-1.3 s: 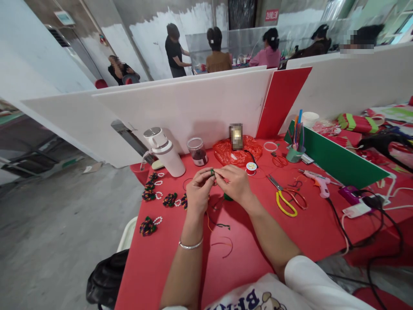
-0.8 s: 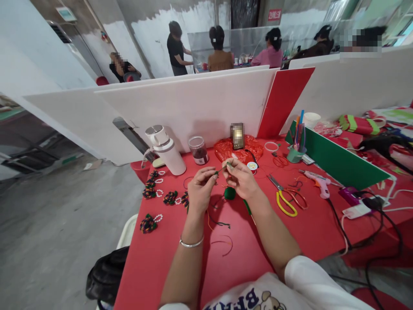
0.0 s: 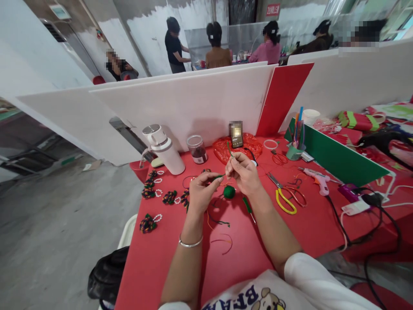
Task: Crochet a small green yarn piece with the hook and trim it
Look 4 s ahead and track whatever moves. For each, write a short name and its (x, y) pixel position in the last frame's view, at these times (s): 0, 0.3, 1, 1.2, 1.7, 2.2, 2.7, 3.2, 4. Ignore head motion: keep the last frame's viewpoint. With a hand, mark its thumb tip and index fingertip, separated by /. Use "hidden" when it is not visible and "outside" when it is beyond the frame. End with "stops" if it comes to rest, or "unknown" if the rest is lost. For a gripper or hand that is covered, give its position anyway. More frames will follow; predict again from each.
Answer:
small green crochet piece: (216, 177) (217, 182) (213, 175) (214, 172) (216, 172) (209, 171) (218, 171) (218, 173) (215, 175)
left hand: (222, 177)/(221, 174) (223, 180)/(227, 180) (211, 173)/(211, 170) (210, 172)/(208, 171) (212, 172)/(208, 171) (205, 171)/(203, 171) (203, 170)/(201, 171) (219, 174)/(216, 176) (217, 175)/(216, 172)
right hand: (231, 159)/(232, 161) (229, 159)/(231, 161) (218, 169)/(220, 159) (210, 177)/(212, 169) (217, 177)/(214, 163) (221, 172)/(218, 167) (223, 171)/(216, 170) (222, 170)/(217, 163) (225, 166)/(218, 162)

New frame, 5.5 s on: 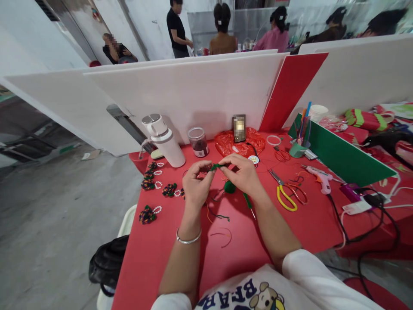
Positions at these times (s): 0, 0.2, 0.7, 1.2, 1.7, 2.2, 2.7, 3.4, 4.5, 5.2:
small green crochet piece: (216, 166) (220, 166) (218, 169) (218, 172) (206, 161) (209, 162) (210, 168) (210, 168) hidden (224, 215)
left hand: (215, 170)/(212, 164) (216, 169)/(217, 164) (225, 177)/(219, 170) (218, 168)/(218, 174) (208, 164)/(205, 167) (214, 166)/(211, 164) (214, 168)/(208, 168) (211, 165)/(205, 168) unknown
right hand: (221, 166)/(218, 166) (224, 163)/(220, 165) (223, 164)/(218, 170) (222, 166)/(217, 169) (214, 165)/(215, 182) (215, 162)/(214, 159) (211, 170)/(215, 172) (208, 172)/(213, 172) (230, 198)/(229, 200) (237, 181)/(235, 180)

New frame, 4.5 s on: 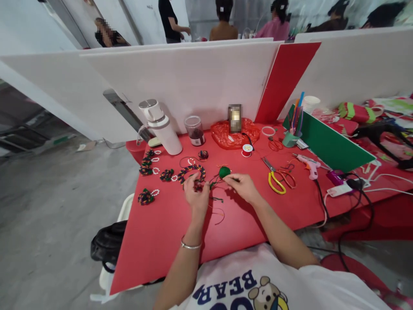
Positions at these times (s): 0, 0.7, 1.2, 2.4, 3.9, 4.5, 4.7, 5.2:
small green crochet piece: hidden (217, 195) (210, 195) (209, 196) (229, 183) (223, 182) stops
right hand: (223, 179)/(222, 182) (231, 166)/(229, 166) (232, 165)/(228, 165) (242, 167)/(240, 170) (234, 170)/(228, 163) (231, 175)/(226, 173) (230, 175)/(229, 178) (230, 176)/(227, 178)

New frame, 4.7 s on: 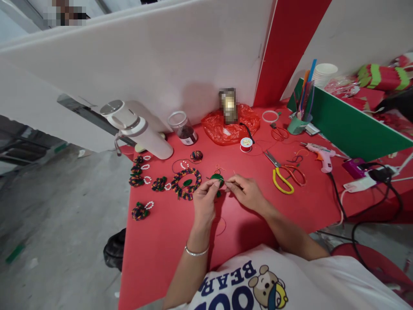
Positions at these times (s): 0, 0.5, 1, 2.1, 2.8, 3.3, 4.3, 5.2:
small green crochet piece: (219, 194) (220, 194) (221, 195) hidden hidden hidden hidden (220, 205)
yellow-handled scissors: (280, 175) (280, 175) (280, 175) (275, 165) (278, 176) (232, 214) (236, 211) (246, 211)
sewing needle: (225, 182) (225, 182) (225, 182) (250, 171) stops
left hand: (219, 182)/(218, 181) (220, 182)/(219, 182) (221, 182)/(219, 182) (226, 187)/(225, 188) (212, 188)/(217, 189) (209, 188)/(213, 192) (217, 190)/(218, 195) (221, 190)/(222, 191)
right hand: (227, 184)/(225, 186) (226, 185)/(224, 186) (227, 185)/(221, 185) (273, 171)/(273, 164) (280, 177)/(286, 165) (228, 210)/(229, 185) (228, 212)/(229, 189) (238, 210)/(238, 186)

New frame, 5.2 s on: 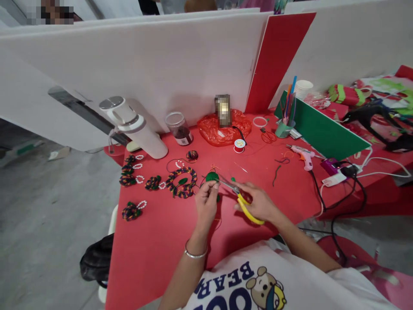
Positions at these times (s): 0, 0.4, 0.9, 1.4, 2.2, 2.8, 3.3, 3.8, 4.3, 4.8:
yellow-handled scissors: (242, 201) (249, 190) (239, 201) (259, 185) (270, 180) stops
left hand: (219, 184)/(220, 185) (219, 185)/(220, 187) (221, 186)/(222, 190) (220, 185)/(220, 185) (227, 189)/(224, 198) (228, 189)/(228, 187) (224, 186)/(225, 185) (225, 185)/(223, 184) (221, 184)/(220, 184) (222, 183)/(221, 186)
right hand: (235, 203)/(234, 181) (236, 193)/(235, 179) (231, 206)/(230, 185) (255, 183)/(259, 169) (223, 190)/(220, 188) (228, 184)/(229, 190) (301, 169)/(312, 161) (302, 163)/(309, 161) (223, 185)/(221, 178) (222, 183)/(219, 181)

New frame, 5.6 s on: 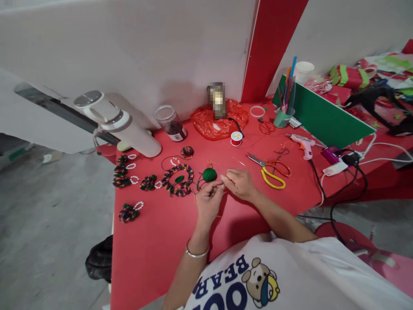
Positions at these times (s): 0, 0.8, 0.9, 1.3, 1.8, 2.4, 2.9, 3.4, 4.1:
sewing needle: (241, 163) (241, 163) (241, 163) (241, 163) (241, 163) (240, 163) (239, 163) (218, 177) (215, 180)
left hand: (225, 186)/(223, 183) (222, 184)/(222, 184) (221, 182)/(220, 183) (221, 181)/(220, 183) (223, 185)/(222, 184) (219, 182)/(219, 182) (212, 178)/(211, 180) (206, 176)/(208, 178) (206, 177)/(208, 178)
right hand: (221, 176)/(228, 185) (220, 178)/(231, 188) (220, 179)/(229, 186) (219, 179)/(216, 179) (220, 182)/(214, 181) (227, 168)/(225, 167) (241, 162)/(242, 163) (220, 177)/(218, 180) (217, 181)/(216, 186)

